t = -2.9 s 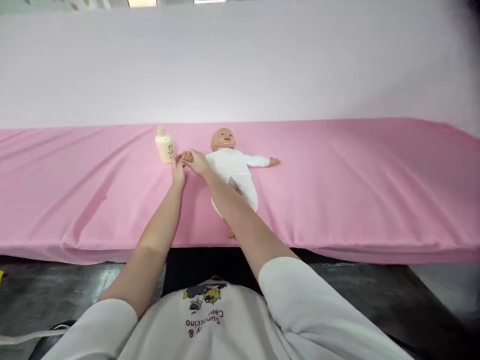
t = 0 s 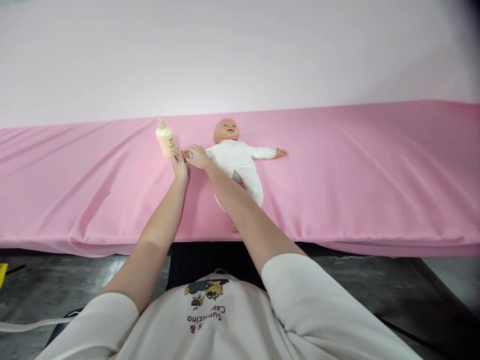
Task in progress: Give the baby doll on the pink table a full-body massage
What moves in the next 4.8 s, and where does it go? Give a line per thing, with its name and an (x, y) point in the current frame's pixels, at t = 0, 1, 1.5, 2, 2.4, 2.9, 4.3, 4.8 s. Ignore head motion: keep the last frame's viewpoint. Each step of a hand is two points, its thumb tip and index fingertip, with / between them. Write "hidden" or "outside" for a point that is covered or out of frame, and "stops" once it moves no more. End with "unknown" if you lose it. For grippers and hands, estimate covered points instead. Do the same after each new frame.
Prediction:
left hand: (180, 152)/(179, 154) (180, 152)/(181, 153) (186, 152)/(182, 154) (175, 154)/(181, 153) (176, 153)/(179, 154) (180, 154)/(177, 152) (221, 197)/(234, 203) (220, 196)/(229, 205)
right hand: (185, 158)/(183, 153) (185, 161)/(185, 155) (185, 157)/(182, 153) (166, 231)/(163, 231) (217, 287)/(216, 280) (216, 262)/(215, 262) (227, 224)/(222, 206) (226, 226)/(220, 212)

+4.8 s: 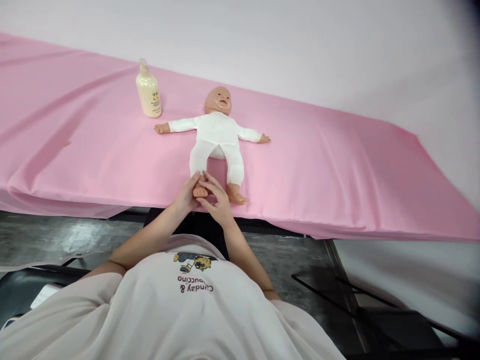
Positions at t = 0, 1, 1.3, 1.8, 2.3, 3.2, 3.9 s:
left hand: (198, 168)/(205, 178) (199, 169)/(213, 177) (203, 170)/(212, 174) (203, 172)/(214, 176) (206, 172)/(213, 178) (203, 172)/(209, 178) (208, 175)/(208, 178)
right hand: (198, 196)/(196, 182) (213, 183)/(212, 173) (214, 181)/(213, 173) (215, 180)/(209, 176) (199, 198)/(209, 171) (204, 194)/(209, 189) (199, 196)/(212, 197)

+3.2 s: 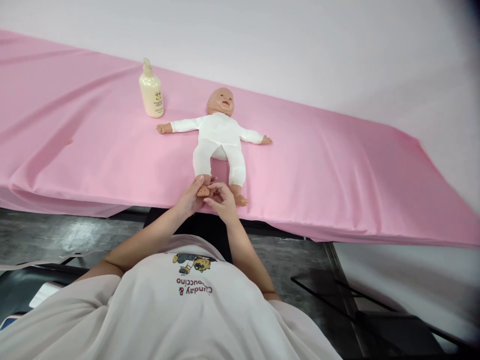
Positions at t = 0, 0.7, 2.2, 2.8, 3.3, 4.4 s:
left hand: (204, 172)/(210, 179) (208, 176)/(209, 178) (225, 176)/(242, 176) (223, 173)/(238, 178) (218, 176)/(239, 177) (221, 174)/(240, 181)
right hand: (205, 195)/(210, 190) (200, 197)/(213, 198) (235, 195)/(231, 188) (228, 195)/(221, 193) (218, 202)/(221, 182) (227, 198)/(224, 184)

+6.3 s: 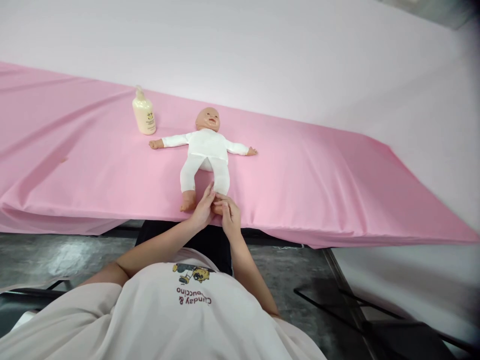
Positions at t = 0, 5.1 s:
right hand: (223, 202)/(213, 205) (214, 156)/(220, 146)

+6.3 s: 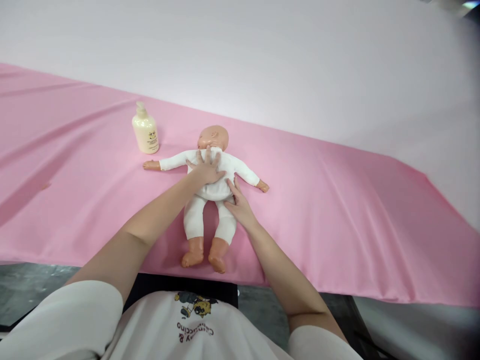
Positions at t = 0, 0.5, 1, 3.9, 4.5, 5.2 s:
left hand: (227, 171)/(218, 153) (226, 178)/(218, 157) (196, 120)/(197, 131) (221, 146)/(223, 139) (207, 166)/(208, 152) (205, 164)/(208, 153)
right hand: (223, 203)/(225, 178) (224, 195)/(223, 173) (200, 170)/(207, 155) (211, 152)/(213, 141) (211, 170)/(223, 159) (207, 174)/(215, 155)

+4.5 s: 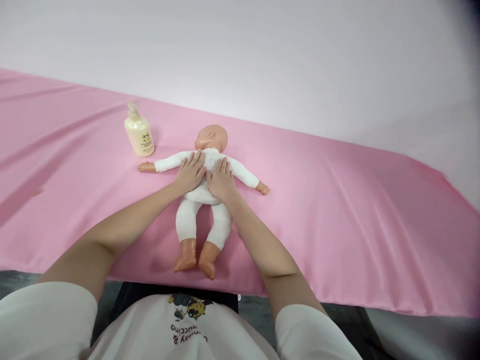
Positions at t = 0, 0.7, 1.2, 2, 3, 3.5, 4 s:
left hand: (204, 168)/(205, 153) (202, 166)/(205, 154) (202, 167)/(204, 153) (202, 164)/(203, 152) (197, 198)/(201, 203) (202, 190)/(203, 192) (203, 187)/(206, 188)
right hand: (208, 172)/(221, 160) (204, 176)/(213, 156) (196, 192)/(210, 176) (209, 168)/(213, 154) (214, 200)/(214, 204) (219, 193)/(211, 194) (219, 187)/(212, 189)

